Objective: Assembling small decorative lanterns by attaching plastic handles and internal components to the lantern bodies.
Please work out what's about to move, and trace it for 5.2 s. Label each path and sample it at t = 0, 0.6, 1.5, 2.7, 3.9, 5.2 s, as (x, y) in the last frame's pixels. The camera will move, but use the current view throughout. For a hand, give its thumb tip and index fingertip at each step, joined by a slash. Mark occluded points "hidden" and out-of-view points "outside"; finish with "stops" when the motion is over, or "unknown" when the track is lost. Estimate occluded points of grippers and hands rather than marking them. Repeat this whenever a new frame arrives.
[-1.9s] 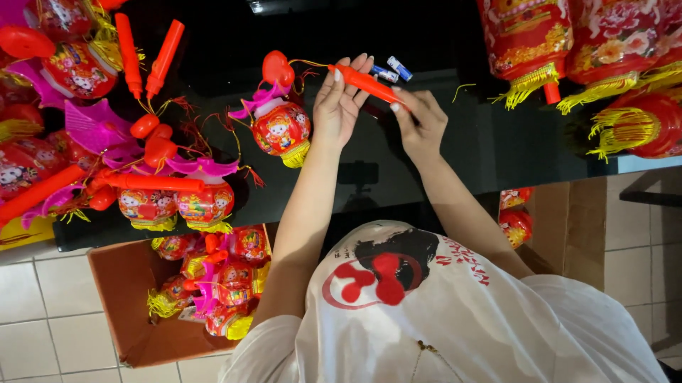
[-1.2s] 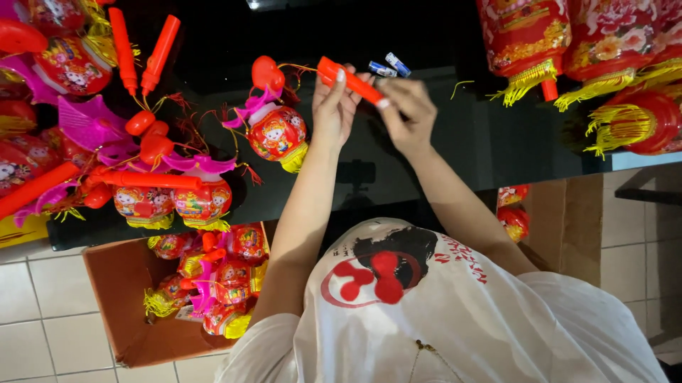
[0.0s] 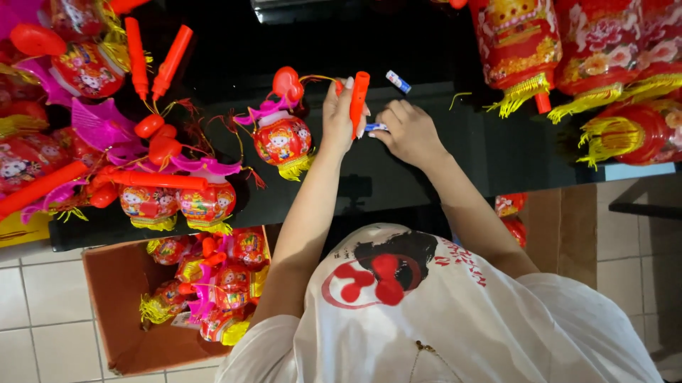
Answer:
red plastic tube handle: (358, 102) (372, 112) (366, 109) (377, 98) stops
blue and white battery: (397, 81) (392, 78) (383, 73) hidden hidden hidden
left hand: (348, 83)/(356, 88) (370, 95)/(367, 103) (362, 88)/(361, 97) (340, 70)/(348, 58) (371, 83)/(363, 70) (371, 85)/(366, 60)
right hand: (372, 130)/(383, 117) (380, 86)/(378, 82) (389, 70)/(398, 56) (374, 107)/(378, 90) (380, 105)/(389, 87) (375, 113)/(387, 92)

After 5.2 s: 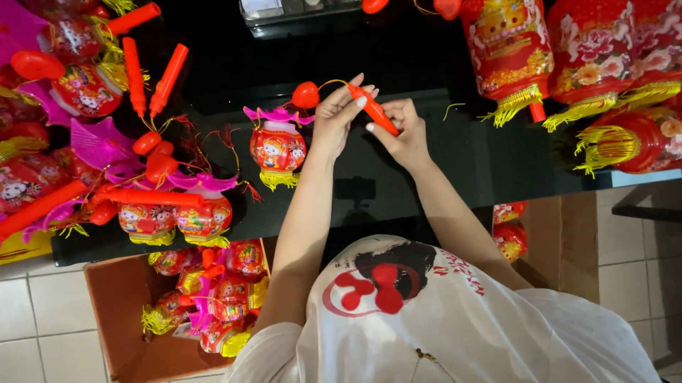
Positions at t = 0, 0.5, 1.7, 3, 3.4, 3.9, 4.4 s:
small red lantern with pink top and yellow tassel: (278, 148) (277, 143) (274, 143) (273, 142) (273, 131) stops
red plastic tube handle: (377, 114) (376, 116) (375, 116) (377, 118) (381, 122) (383, 124) (382, 128)
left hand: (366, 100)/(360, 76) (365, 106)/(365, 80) (365, 101)/(364, 86) (371, 105)/(365, 98) (372, 107)/(373, 84) (371, 111)/(376, 89) (365, 106)/(370, 86)
right hand: (371, 126)/(383, 105) (377, 124)/(373, 116) (376, 124)/(374, 116) (375, 128)/(379, 112) (381, 123)/(381, 111) (375, 137)/(379, 115) (381, 122)/(376, 117)

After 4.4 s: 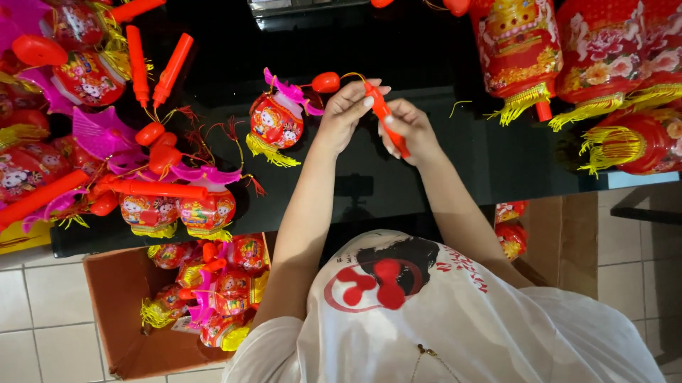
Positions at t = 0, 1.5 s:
red plastic tube handle: (388, 122) (390, 104)
left hand: (373, 100)/(378, 79) (394, 120)/(384, 99)
right hand: (386, 117)/(382, 112) (388, 111)/(391, 95)

